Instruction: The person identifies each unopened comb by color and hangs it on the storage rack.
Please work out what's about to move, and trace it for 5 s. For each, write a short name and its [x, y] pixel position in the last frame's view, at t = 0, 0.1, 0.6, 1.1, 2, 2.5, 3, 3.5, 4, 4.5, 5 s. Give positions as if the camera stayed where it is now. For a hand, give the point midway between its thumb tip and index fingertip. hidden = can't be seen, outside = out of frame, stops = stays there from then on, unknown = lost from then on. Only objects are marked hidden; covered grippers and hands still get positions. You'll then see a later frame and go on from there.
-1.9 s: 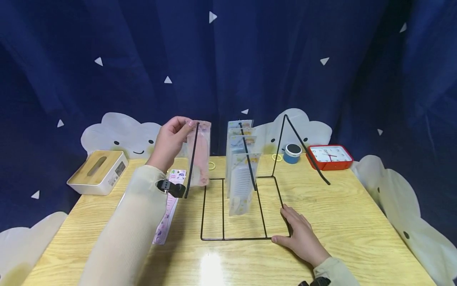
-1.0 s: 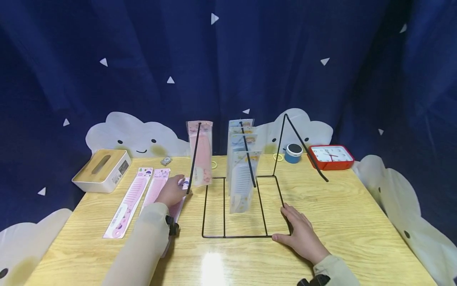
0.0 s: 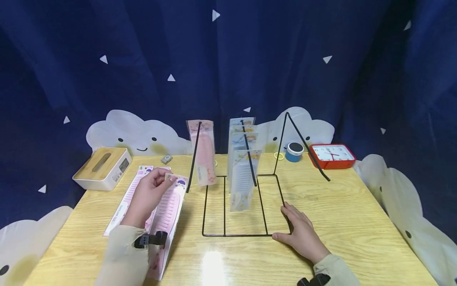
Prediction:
pink comb in clear packet: [166, 222] [167, 225] [189, 234] [190, 231] [196, 213] [200, 180] [201, 165] [204, 163] stops
pink comb in clear packet: [163, 170] [163, 170] [163, 170] [163, 170] [163, 170] [163, 170] [163, 170] [163, 170] [163, 170] [163, 205] [166, 214]
left hand: [177, 178] [178, 180] [190, 203] [186, 194] [189, 179] [196, 147] [198, 132] [193, 132] [167, 165] [167, 184] [169, 196]

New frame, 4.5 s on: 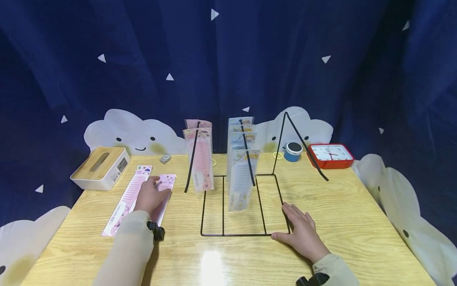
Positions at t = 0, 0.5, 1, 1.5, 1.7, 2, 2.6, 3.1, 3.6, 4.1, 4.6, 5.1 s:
pink comb in clear packet: [161, 205] [163, 213] [162, 225] [162, 226] [163, 224] [164, 222] [181, 232] [189, 222] [191, 223] [195, 221] [202, 196] [202, 172]
left hand: [166, 184] [168, 196] [171, 199] [172, 196] [168, 186] [169, 179] [181, 196] [186, 192] [190, 190] [187, 187] [189, 163] [194, 140]

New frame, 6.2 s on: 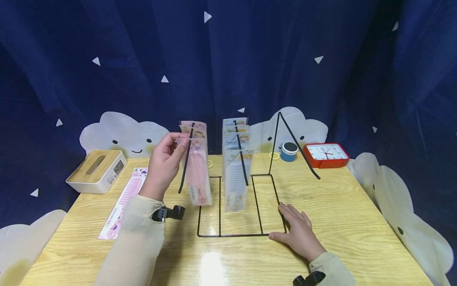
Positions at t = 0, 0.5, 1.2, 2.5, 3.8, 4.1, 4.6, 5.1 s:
pink comb in clear packet: [124, 201] [124, 201] [124, 201] [145, 215] [170, 244] [173, 239] [175, 233] [177, 231]
left hand: [190, 139] [189, 137] [145, 177] [152, 194] [180, 193] stops

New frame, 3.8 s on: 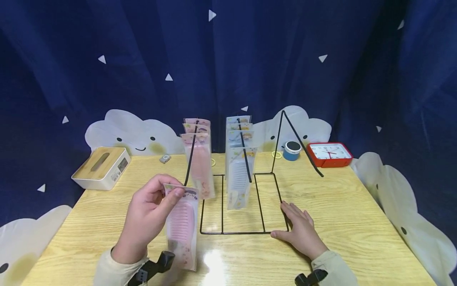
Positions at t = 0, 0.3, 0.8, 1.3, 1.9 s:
pink comb in clear packet: [182, 226] [185, 222] [186, 217] [188, 216] [204, 196]
left hand: [184, 189] [185, 188] [187, 187] [187, 188] [189, 168]

